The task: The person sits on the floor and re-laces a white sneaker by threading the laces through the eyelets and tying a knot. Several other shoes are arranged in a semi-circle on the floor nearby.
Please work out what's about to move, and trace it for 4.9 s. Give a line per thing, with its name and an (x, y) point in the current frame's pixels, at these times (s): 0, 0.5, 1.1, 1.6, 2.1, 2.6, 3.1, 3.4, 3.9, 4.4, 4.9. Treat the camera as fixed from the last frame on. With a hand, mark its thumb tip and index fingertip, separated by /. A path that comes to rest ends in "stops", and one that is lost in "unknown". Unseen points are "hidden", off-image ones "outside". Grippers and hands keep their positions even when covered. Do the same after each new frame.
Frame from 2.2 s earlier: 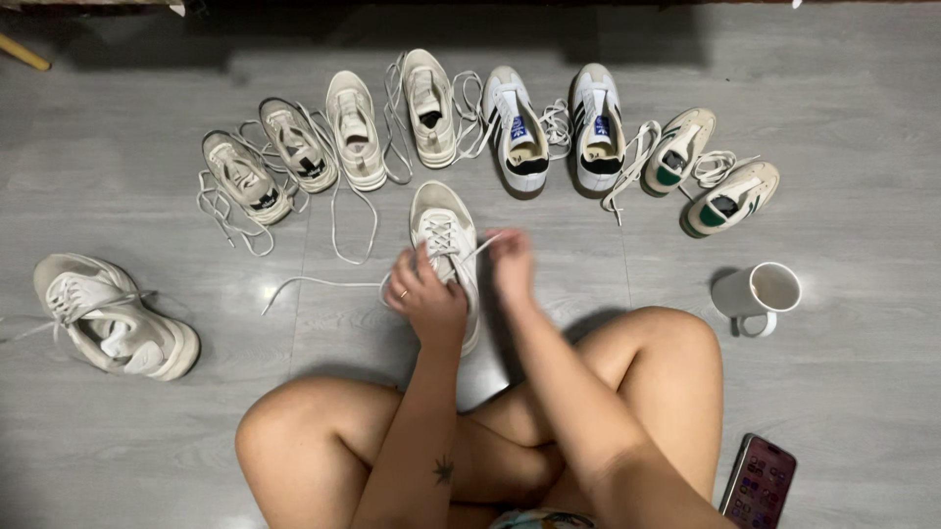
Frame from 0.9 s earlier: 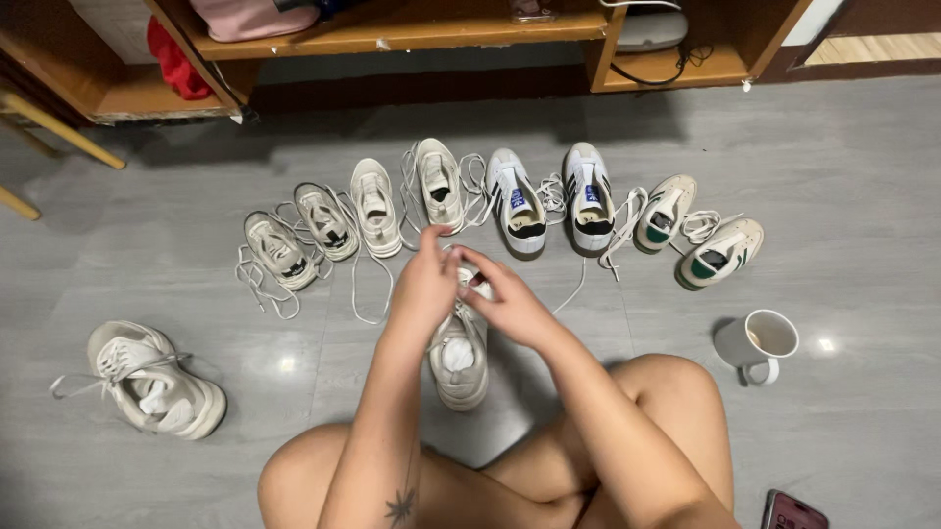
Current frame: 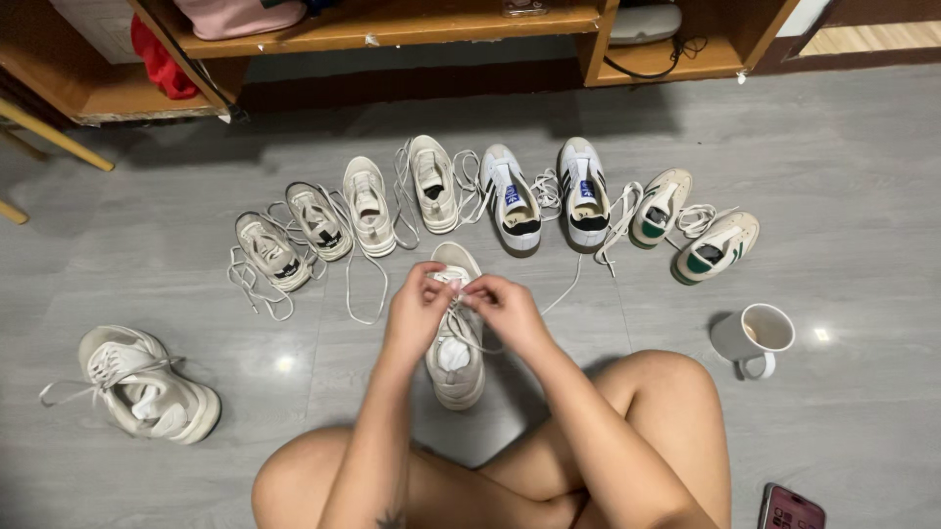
white shoelace of the large sneaker: (456, 301) (456, 308) (451, 307) (448, 308) (450, 303) (456, 307) (454, 299) (459, 312) (460, 288) (464, 259) (456, 250)
left hand: (452, 288)/(442, 272) (443, 319)/(440, 314) (437, 318)/(435, 314) (440, 316)/(438, 315) (439, 318)/(436, 318) (140, 255)/(161, 251) (360, 296)/(359, 308) (407, 312)/(412, 318) (440, 229)/(448, 234) (441, 210)/(462, 228) (421, 233)/(426, 232)
right hand: (467, 300)/(466, 292) (474, 306)/(477, 304) (450, 322)/(455, 321) (451, 325)/(454, 321) (450, 330)/(452, 319) (487, 346)/(501, 290) (502, 319)/(492, 320) (516, 302)/(506, 302) (452, 282)/(451, 268) (473, 240)/(466, 242) (469, 229)/(474, 223)

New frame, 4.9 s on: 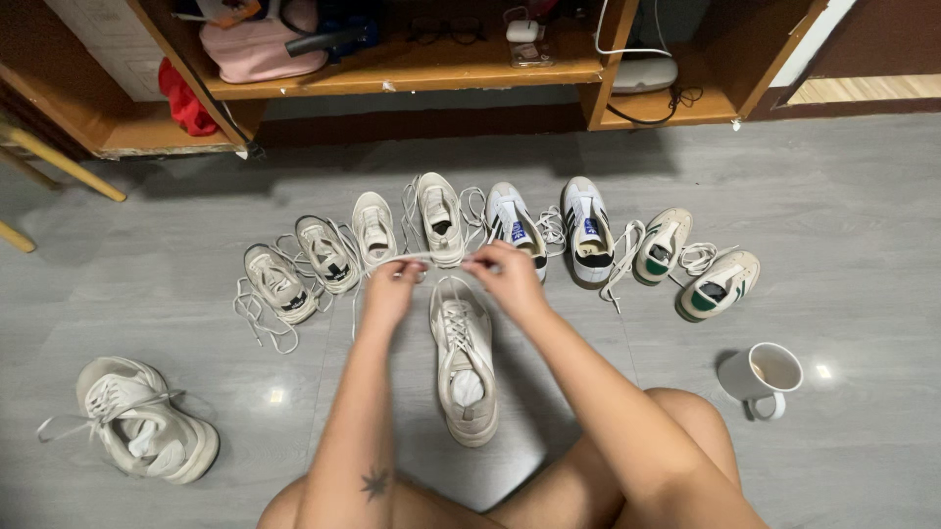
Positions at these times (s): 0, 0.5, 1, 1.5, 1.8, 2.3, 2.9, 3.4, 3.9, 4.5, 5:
white shoelace of the large sneaker: (453, 287) (455, 341) (451, 344) (446, 323) (452, 325) (459, 338) (449, 328) (455, 330) (449, 330) (455, 339) (448, 341)
left hand: (418, 269)/(423, 268) (397, 333)/(396, 301) (428, 350)/(421, 359) (433, 307)/(432, 308) (454, 328)/(456, 328) (442, 333)/(450, 334) (450, 333)/(452, 329) (453, 333)/(455, 334) (448, 323)/(449, 318) (430, 324)/(425, 309) (421, 338)/(415, 339)
right hand: (466, 267)/(470, 262) (510, 326)/(508, 303) (475, 343)/(479, 343) (439, 318)/(443, 311) (448, 297)/(458, 302) (498, 300)/(488, 313) (447, 312)/(441, 322) (457, 337)/(458, 321) (456, 342)/(447, 324) (474, 345)/(476, 338) (508, 344)/(510, 320)

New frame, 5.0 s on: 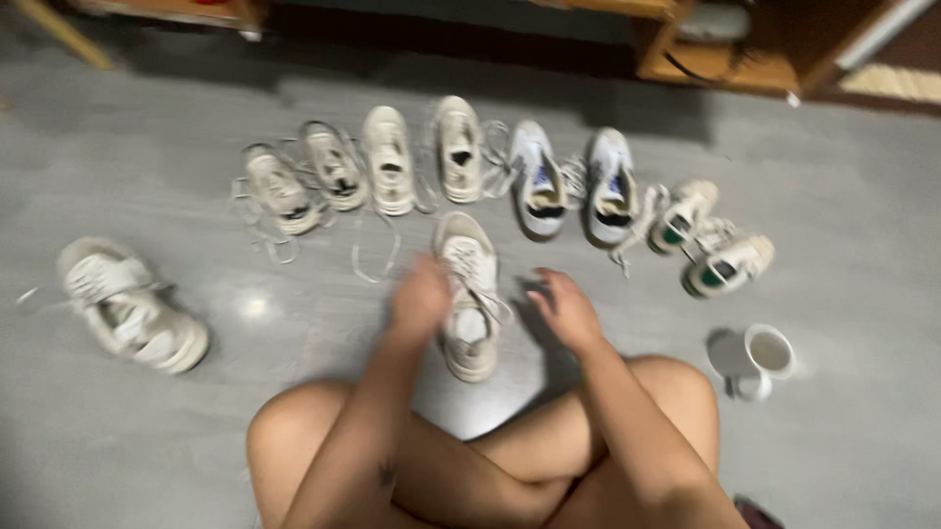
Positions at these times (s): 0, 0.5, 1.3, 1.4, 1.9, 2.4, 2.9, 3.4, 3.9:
large white sneaker: (468, 297) (374, 206) (197, 252) stops
white shoelace of the large sneaker: (469, 279) (376, 187) (185, 232) stops
small white sneaker with dark trim: (279, 190) (279, 190) (279, 190) (280, 157) (283, 166) (268, 80) (523, 290) (528, 297) (547, 315)
white shoelace of the small sneaker: (260, 229) (260, 229) (260, 229) (246, 174) (249, 178) (323, 179) (442, 328) (463, 204) (627, 209)
left hand: (442, 271)/(435, 271) (408, 284)/(390, 270) (271, 213)/(234, 181) (302, 218)/(249, 177) (320, 213)/(275, 187) (318, 173)/(258, 138) (525, 351)/(511, 309) (469, 212)/(462, 190) (637, 208)/(647, 182)
right hand: (532, 293)/(538, 270) (534, 280)/(543, 260) (519, 270)/(525, 249) (520, 268)/(526, 247) (516, 273)/(521, 254) (530, 282)/(533, 268) (533, 298)/(534, 283) (524, 320)/(521, 276) (632, 213)/(601, 194)

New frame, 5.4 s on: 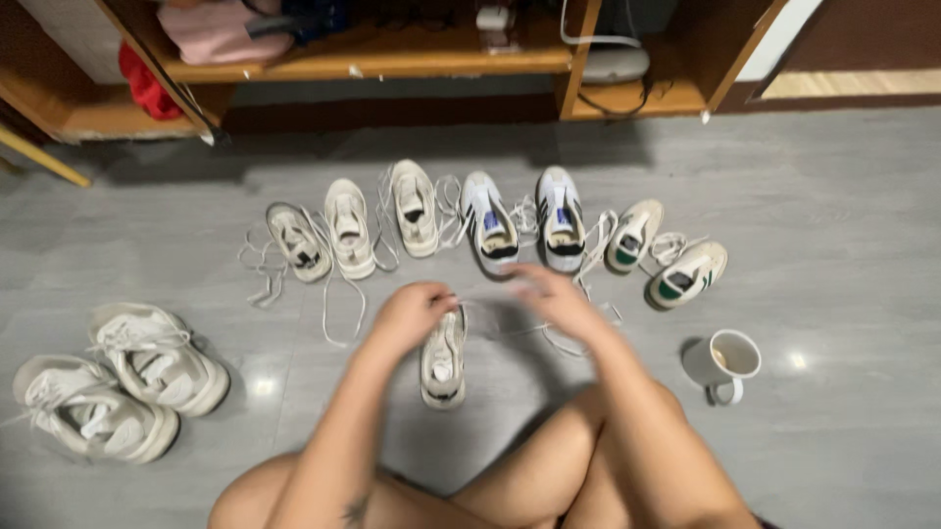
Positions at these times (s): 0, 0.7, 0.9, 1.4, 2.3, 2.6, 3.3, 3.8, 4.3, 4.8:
small white sneaker with dark trim: (443, 356) (438, 344) (437, 339) (432, 330) (433, 339) (431, 340) (430, 345) (441, 352) (450, 351) (450, 351)
white shoelace of the small sneaker: (529, 320) (561, 322) (558, 316) (553, 309) (558, 316) (555, 318) (479, 307) (363, 342) (417, 325) (420, 333)
left hand: (451, 303)/(446, 301) (433, 324)/(437, 319) (442, 323)/(440, 319) (428, 315)/(424, 306) (420, 322)/(420, 312) (420, 313)/(419, 316) (305, 278)/(310, 282) (78, 422)/(80, 416) (160, 461)/(159, 457) (212, 413)/(194, 400)
right hand: (524, 295)/(517, 271) (466, 312)/(464, 309) (463, 312)/(458, 311) (447, 314)/(437, 297) (434, 319)/(435, 318) (430, 316)/(433, 315) (429, 345)/(447, 327) (447, 350)/(456, 333) (521, 314)/(525, 313) (561, 347)/(563, 333)

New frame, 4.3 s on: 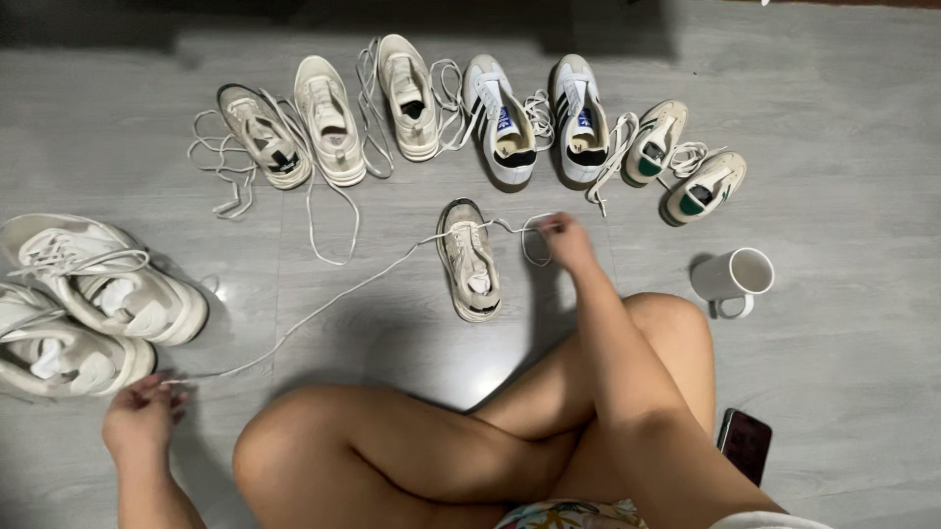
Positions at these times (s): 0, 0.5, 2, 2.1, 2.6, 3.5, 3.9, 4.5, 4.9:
small white sneaker with dark trim: (469, 262) (469, 262) (448, 271) (449, 273) (458, 266) (478, 270) (485, 264) (492, 261) (485, 280)
white shoelace of the small sneaker: (432, 240) (427, 248) (322, 324) (326, 323) (351, 296) (495, 234) (498, 227) (557, 242) (542, 250)
left hand: (163, 385)/(160, 380) (217, 334)/(191, 321) (208, 388)/(201, 371) (214, 384)/(209, 372) (210, 343)/(190, 337) (474, 243)/(445, 231) (393, 234)/(376, 234) (473, 257)/(457, 254) (452, 254)/(434, 259)
right hand: (539, 229)/(542, 227) (576, 263)/(576, 249) (430, 271)/(423, 253) (439, 268)/(435, 246) (420, 254)/(415, 237) outside (858, 16)/(819, 38) outside outside

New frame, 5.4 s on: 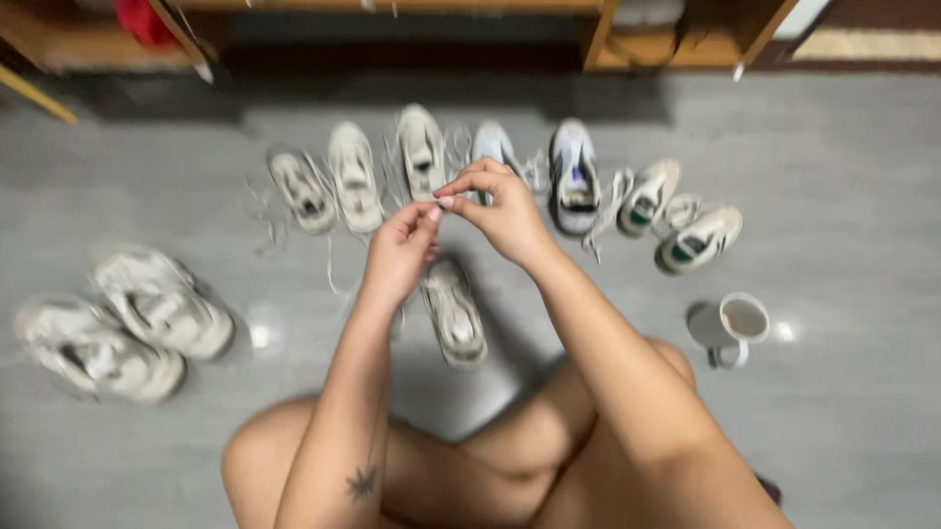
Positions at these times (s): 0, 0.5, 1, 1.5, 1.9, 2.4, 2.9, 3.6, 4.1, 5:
white shoelace of the small sneaker: (441, 264) (435, 288) (442, 284) (443, 283) (456, 290) (454, 299) (452, 295) (455, 270) (471, 292) (459, 293)
left hand: (438, 215)/(447, 215) (438, 293)/(436, 293) (449, 296)/(448, 299) (450, 287)/(448, 289) (452, 303)/(418, 265) (447, 306)/(410, 284) (419, 308)/(411, 316) (427, 213)/(418, 205) (406, 277)/(406, 263) (451, 311)/(432, 301)
right hand: (444, 205)/(443, 194) (455, 307)/(462, 284) (470, 295)/(466, 291) (462, 288)/(458, 287) (604, 233)/(588, 239) (602, 265)/(605, 244) (474, 294)/(481, 294) (450, 221)/(447, 206) (535, 248)/(536, 234) (511, 243)/(505, 239)

